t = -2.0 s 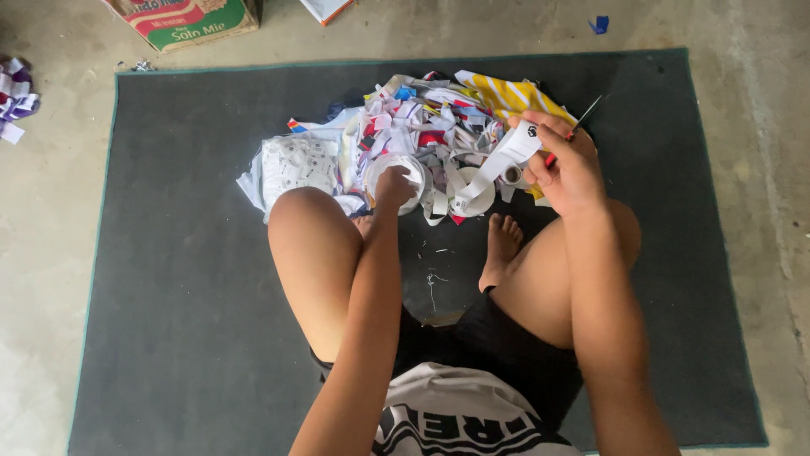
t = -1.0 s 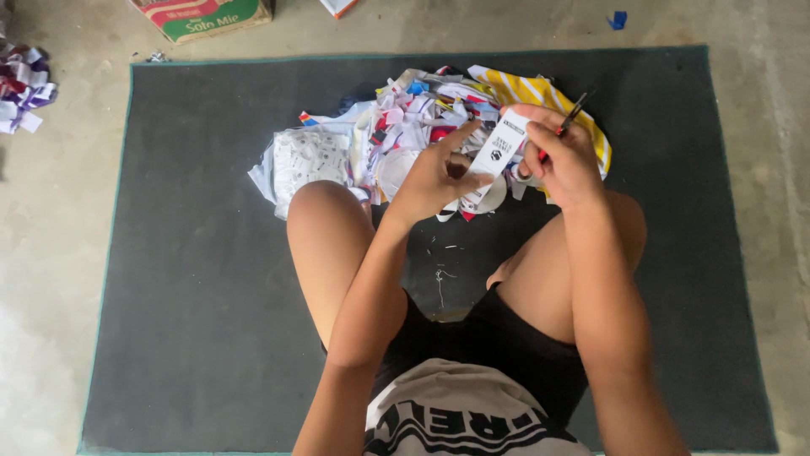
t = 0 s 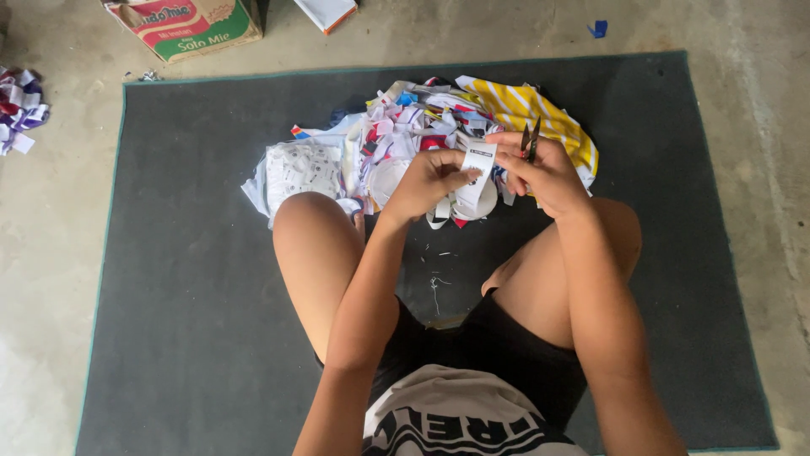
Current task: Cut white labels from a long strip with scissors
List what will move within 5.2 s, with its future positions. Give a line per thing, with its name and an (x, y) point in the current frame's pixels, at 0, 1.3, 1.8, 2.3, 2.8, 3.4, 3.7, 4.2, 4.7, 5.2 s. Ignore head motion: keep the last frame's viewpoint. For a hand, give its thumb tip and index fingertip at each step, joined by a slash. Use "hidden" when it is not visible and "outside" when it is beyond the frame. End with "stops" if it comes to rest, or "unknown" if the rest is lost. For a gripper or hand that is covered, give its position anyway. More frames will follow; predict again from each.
red-handled thread snips: (529, 144) (499, 156) (499, 156) (497, 155) (492, 154) (498, 149) (501, 151) (494, 154) (493, 155) (500, 151)
long white label strip: (476, 172) (475, 167) (474, 166) (474, 166) (474, 166) (464, 160) (462, 159) (483, 137) stops
left hand: (479, 175)/(481, 171) (477, 171)/(483, 130) (476, 170)/(481, 129) (475, 170)/(480, 129) (476, 170)/(481, 129) (466, 166)/(469, 121) (464, 164)/(467, 118) (477, 175)/(480, 127) (478, 179)/(481, 131) (478, 177)/(476, 122)
right hand: (499, 158)/(494, 135) (500, 155)/(512, 163) (497, 154)/(511, 165) (497, 154)/(508, 161) (497, 152)/(507, 160) (502, 150)/(515, 157) (500, 154)/(516, 162) (499, 159)/(503, 156) (501, 159)/(497, 157) (497, 152)/(506, 156)

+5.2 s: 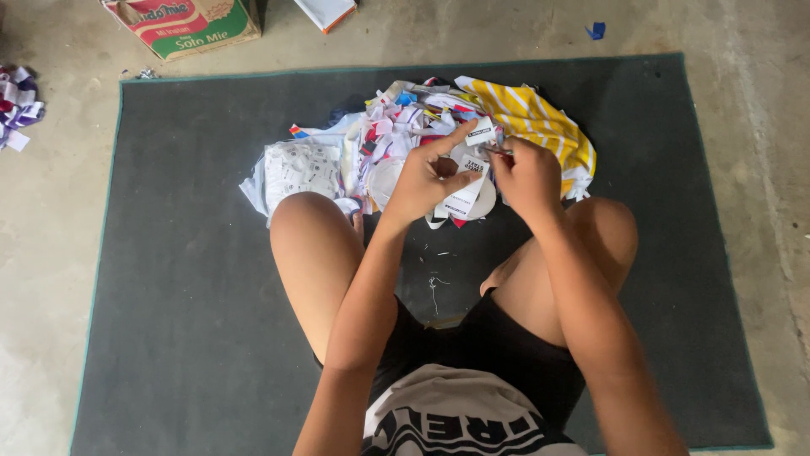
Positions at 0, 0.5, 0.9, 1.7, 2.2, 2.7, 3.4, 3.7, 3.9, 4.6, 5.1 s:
red-handled thread snips: (499, 151) (553, 131) (572, 129) (556, 134) (553, 136) (538, 138) (510, 150) (512, 142) (504, 146) (486, 150) (489, 150)
long white label strip: (480, 133) (504, 142) (504, 144) (496, 145) (495, 147) (488, 145) (454, 134) (453, 139) (465, 153) stops
cut white label: (466, 186) (469, 208) (407, 175) hidden hidden hidden hidden hidden hidden hidden hidden
left hand: (476, 176)/(475, 121) (487, 197)/(498, 150) (413, 177)/(410, 167) (389, 219)/(390, 206) (387, 219)/(388, 212) (458, 132)/(461, 131) (445, 132)/(442, 107) (454, 141)/(457, 112) (469, 158)/(471, 124) (472, 166)/(477, 127) (472, 166)/(477, 127)
right hand: (495, 152)/(504, 156) (537, 132)/(512, 118) (551, 127)/(534, 115) (529, 134)/(515, 127) (526, 138)/(512, 131) (515, 143)/(501, 133) (488, 165)/(480, 149) (495, 146)/(516, 150) (506, 146)/(520, 153) (496, 152)/(502, 156) (494, 148)/(500, 153)

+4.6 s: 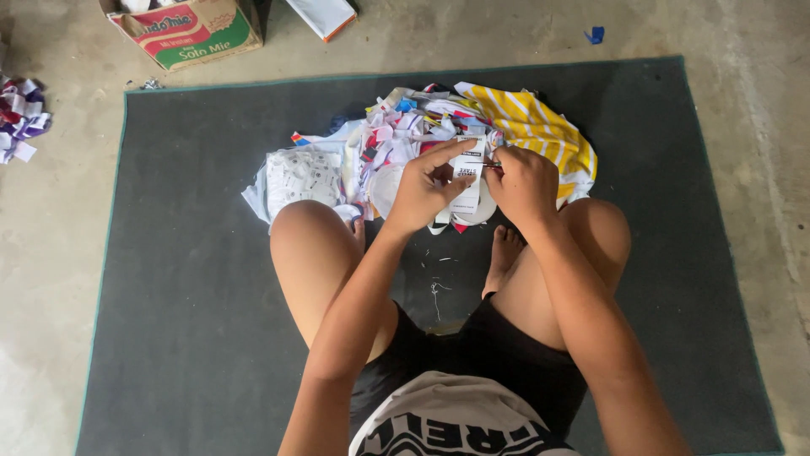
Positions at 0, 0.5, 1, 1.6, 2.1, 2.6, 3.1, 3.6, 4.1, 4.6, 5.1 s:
red-handled thread snips: (485, 163) (488, 164) (488, 163) (485, 165) (484, 165) (484, 164) (515, 142) (544, 127) (534, 133) (520, 143) (536, 131)
long white label strip: (467, 172) (468, 173) (468, 173) (474, 153) (478, 152) (477, 152) (471, 147) (486, 140) (480, 144) (472, 163) (486, 147)
cut white label: hidden hidden hidden (467, 189) (469, 190) (468, 190) (465, 189) (430, 169) hidden hidden hidden
left hand: (471, 181)/(475, 143) (471, 181)/(475, 143) (471, 182)/(476, 143) (474, 182)/(478, 143) (473, 182)/(480, 144) (475, 183)/(479, 145) (472, 180)/(472, 137) (436, 170)/(426, 148) (436, 146)/(419, 138) (483, 188)/(466, 122) (481, 185)/(470, 134)
right hand: (495, 165)/(501, 169) (492, 162)/(499, 166) (492, 160)/(499, 165) (493, 163)/(499, 168) (490, 164)/(497, 171) (490, 168)/(495, 166) (495, 149)/(490, 128) (523, 130)/(511, 113) (512, 137)/(502, 120) (500, 156)/(482, 139) (519, 139)/(504, 119)

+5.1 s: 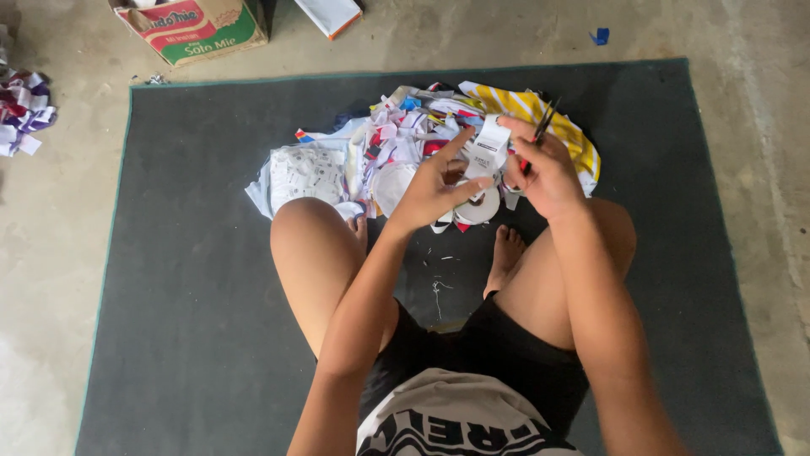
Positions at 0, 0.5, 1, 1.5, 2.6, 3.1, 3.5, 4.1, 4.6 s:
red-handled thread snips: (539, 132) (528, 140) (531, 140) (501, 159) (499, 159) (497, 160) (496, 162) (532, 136) (558, 131)
long white label strip: (489, 147) (481, 155) (481, 191) (478, 175) (479, 178) (480, 175) (486, 151) (486, 144) (500, 155)
cut white label: hidden hidden hidden hidden hidden hidden (476, 194) (476, 200) (458, 201)
left hand: (484, 185)/(473, 134) (485, 182)/(486, 162) (480, 183)/(487, 134) (478, 178)/(483, 137) (477, 179)/(483, 139) (479, 182)/(486, 141) (479, 182)/(487, 141) (482, 190)/(494, 149) (464, 189)/(477, 158)
right hand: (522, 139)/(506, 119) (506, 154)/(490, 135) (509, 148)/(521, 147) (511, 164)/(521, 168) (504, 159)/(512, 164) (502, 160)/(508, 165) (501, 161)/(510, 168) (510, 143)/(498, 129) (525, 134)/(517, 127)

